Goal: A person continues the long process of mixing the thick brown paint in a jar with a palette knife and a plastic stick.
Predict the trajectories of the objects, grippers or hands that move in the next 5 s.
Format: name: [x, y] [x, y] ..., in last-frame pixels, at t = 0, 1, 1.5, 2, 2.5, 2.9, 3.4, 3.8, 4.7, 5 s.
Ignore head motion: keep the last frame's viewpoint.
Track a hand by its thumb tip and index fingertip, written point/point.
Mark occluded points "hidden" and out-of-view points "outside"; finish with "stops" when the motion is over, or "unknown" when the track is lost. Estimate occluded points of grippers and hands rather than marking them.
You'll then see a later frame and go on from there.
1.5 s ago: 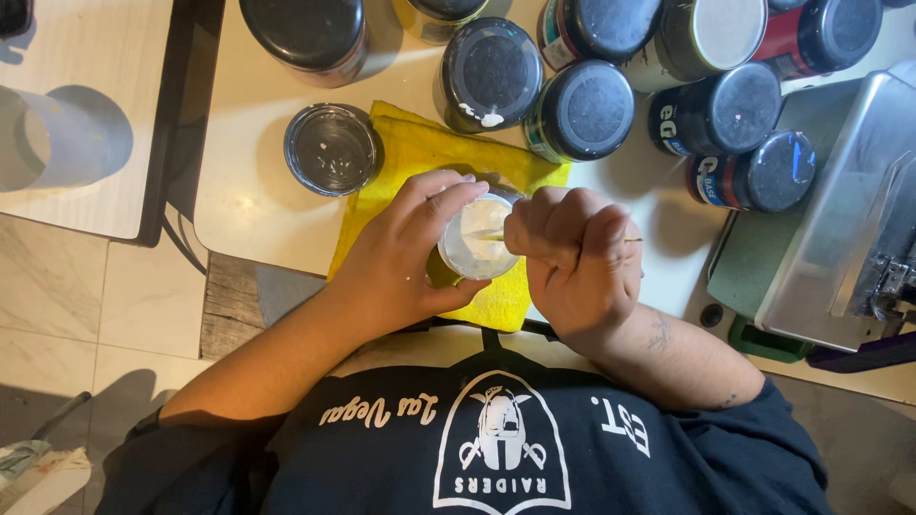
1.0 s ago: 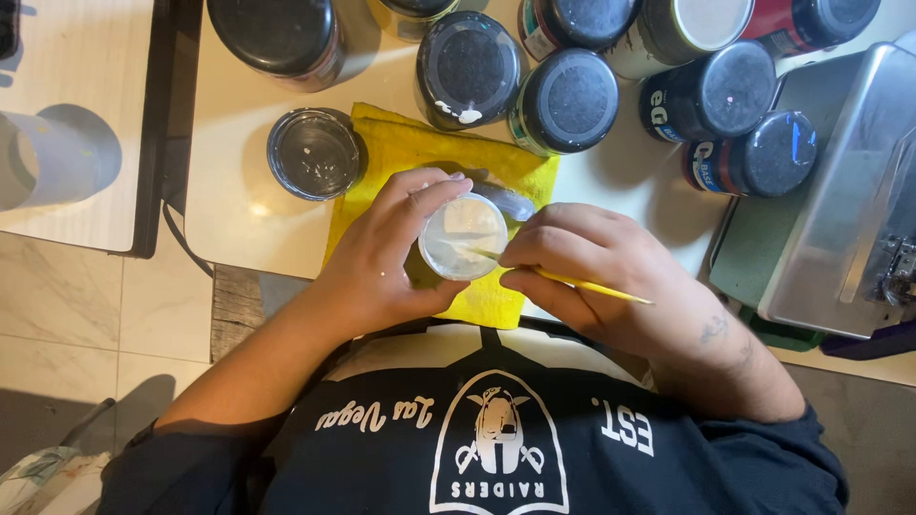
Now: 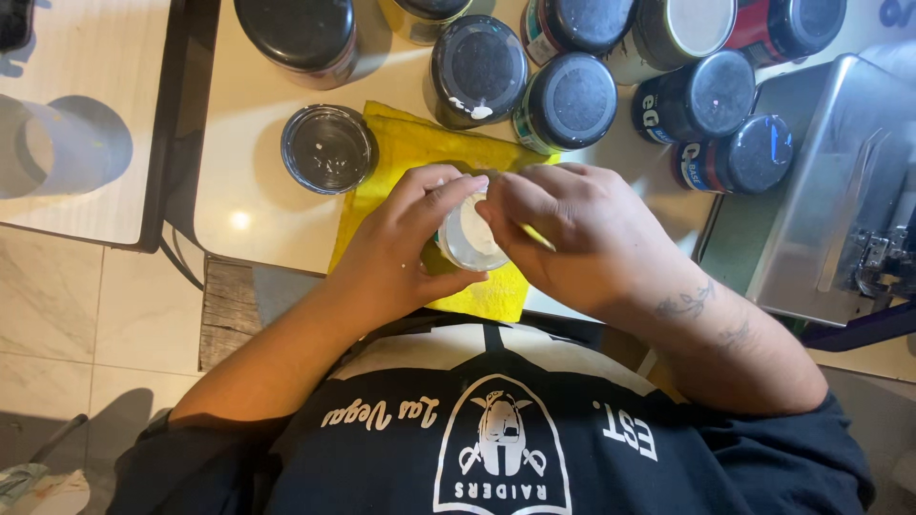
yellow plastic stirring stick: [532, 233] [586, 254] [572, 289] [562, 268] [571, 254] [580, 255] [542, 262] [574, 277] [553, 249] [569, 261]
right hand: [486, 208]/[504, 209] [543, 248]/[544, 241] [519, 279]/[522, 264] [516, 258]/[525, 248] [526, 242]/[535, 239] [536, 236]/[540, 235] [496, 235]/[509, 232] [537, 280]/[531, 257] [511, 232]/[514, 229] [523, 248]/[526, 243]

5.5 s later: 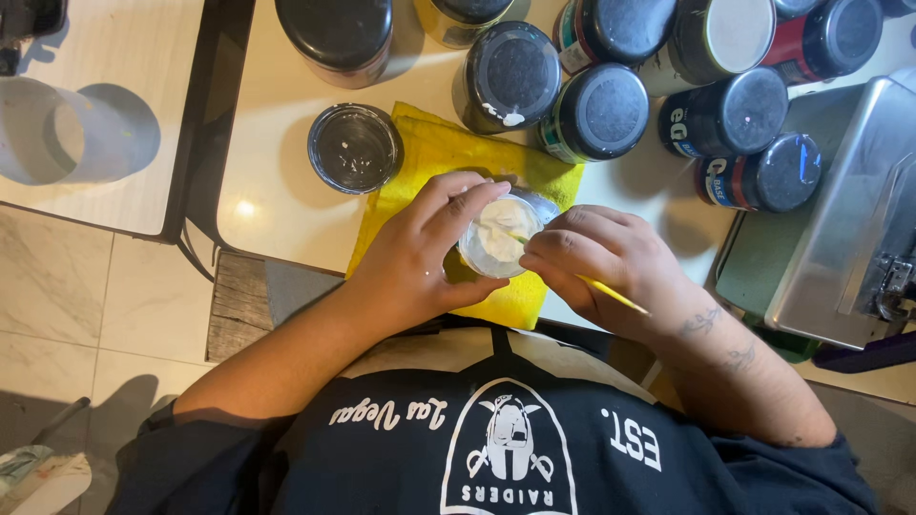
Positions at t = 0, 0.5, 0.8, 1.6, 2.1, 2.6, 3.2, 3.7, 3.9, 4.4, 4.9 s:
open jar of white paint: [498, 237] [498, 237] [499, 237] [497, 235] [502, 241] [501, 242] [500, 237] [501, 239] [504, 237] [510, 223] [564, 247]
yellow plastic stirring stick: [582, 278] [585, 266] [575, 277] [564, 281] [602, 261] [583, 253] [569, 276] [582, 255] [619, 263] [597, 247] [505, 248]
left hand: [508, 276]/[506, 189] [507, 275]/[503, 187] [507, 276]/[502, 187] [507, 273]/[501, 186] [512, 285]/[510, 193] [512, 282]/[510, 190] [515, 279]/[504, 185] [517, 277]/[510, 179] [526, 276]/[506, 181] [536, 264]/[500, 173] [525, 246]/[524, 235]
right hand: [527, 266]/[535, 252] [532, 258]/[536, 244] [519, 266]/[528, 251] [519, 266]/[512, 252] [555, 284]/[563, 263] [538, 260]/[545, 246] [526, 278]/[528, 261] [542, 252]/[536, 247] [573, 258]/[562, 248] [569, 255]/[580, 217] [578, 271]/[592, 227]

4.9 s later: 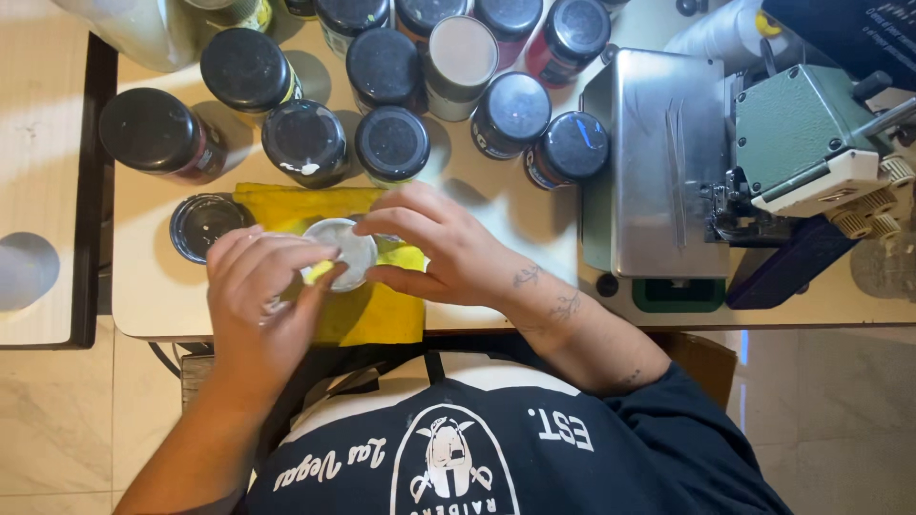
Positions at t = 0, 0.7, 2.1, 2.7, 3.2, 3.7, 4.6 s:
yellow plastic stirring stick: [319, 270] [268, 285] [299, 281] [333, 296] [307, 276] [317, 279] [308, 268]
left hand: [342, 265]/[331, 256] [307, 255]/[310, 254] [314, 269]/[318, 263] [325, 269]/[337, 260] [331, 264]/[336, 263] [324, 264]/[334, 254] [315, 261]/[323, 256]
right hand: [365, 270]/[356, 231] [352, 295]/[342, 207] [341, 294]/[335, 216] [349, 295]/[338, 217] [343, 299]/[336, 216] stops

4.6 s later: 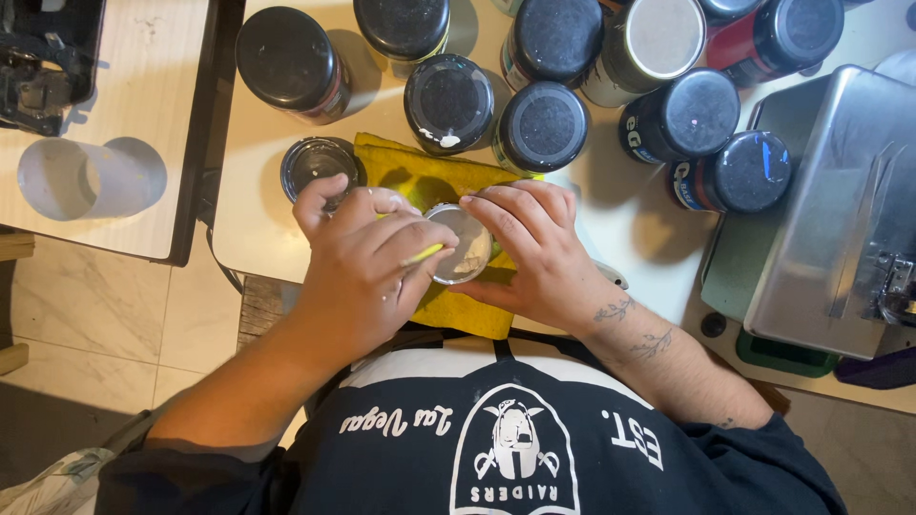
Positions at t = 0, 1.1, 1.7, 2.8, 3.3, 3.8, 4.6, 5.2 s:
yellow plastic stirring stick: [428, 252] [434, 249] [432, 238] [437, 231] [547, 275] [519, 300] [511, 273] [500, 279]
left hand: [434, 244]/[448, 244] [443, 241]/[455, 243] [443, 234]/[453, 237] [438, 232]/[443, 220] [460, 312]/[432, 188] [469, 291]/[447, 191] [470, 291]/[446, 195] [465, 291]/[452, 201]
right hand: [444, 289]/[465, 203] [445, 290]/[466, 203] [445, 286]/[466, 206] [458, 311]/[479, 206] [519, 269]/[508, 263] [483, 289]/[482, 295] [478, 263]/[456, 258] [458, 277]/[455, 264]

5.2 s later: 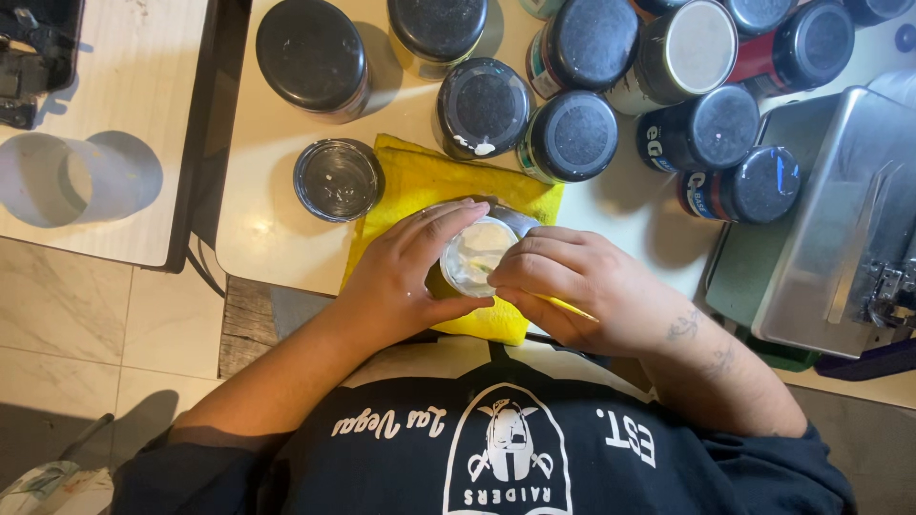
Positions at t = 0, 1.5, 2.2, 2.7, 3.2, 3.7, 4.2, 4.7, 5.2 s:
yellow plastic stirring stick: [544, 296] [571, 260] [553, 249] [548, 287] [568, 314] [538, 309] [536, 322] [577, 248] [519, 304]
right hand: [499, 293]/[497, 280] [544, 252]/[529, 271] [518, 252]/[525, 281] [519, 272]/[507, 275] [548, 328]/[526, 295] [506, 305]/[507, 283] [507, 314]/[495, 311] [555, 232]/[540, 248] [485, 285]/[473, 285]

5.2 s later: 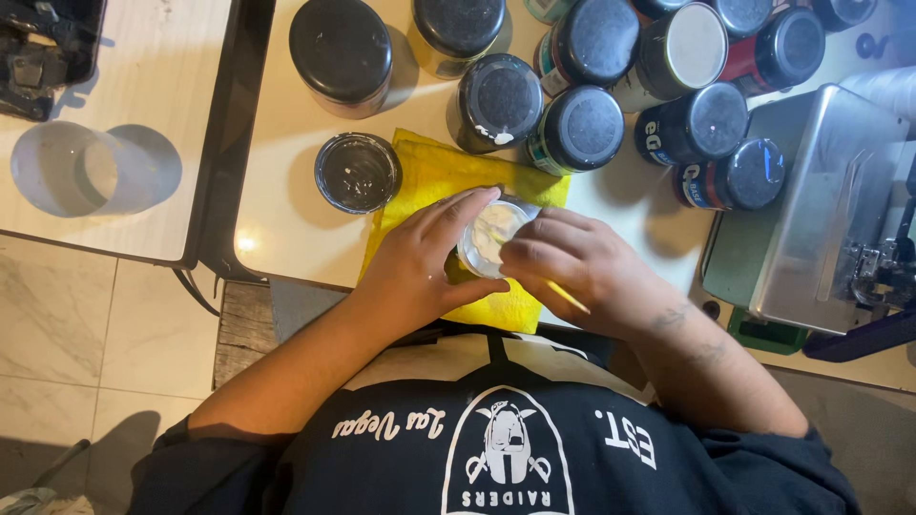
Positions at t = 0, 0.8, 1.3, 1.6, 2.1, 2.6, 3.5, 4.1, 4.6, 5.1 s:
yellow plastic stirring stick: [545, 280] [576, 245] [582, 294] [558, 276] [575, 227] [576, 228] [571, 262] [563, 267] [559, 237] [567, 266]
right hand: [512, 263]/[499, 264] [543, 231]/[540, 235] [540, 284]/[527, 287] [525, 261]/[516, 258] [544, 220]/[544, 230] [551, 219]/[537, 243] [531, 259]/[523, 258] [531, 260]/[522, 261] [522, 238]/[532, 238] [527, 254]/[532, 247]

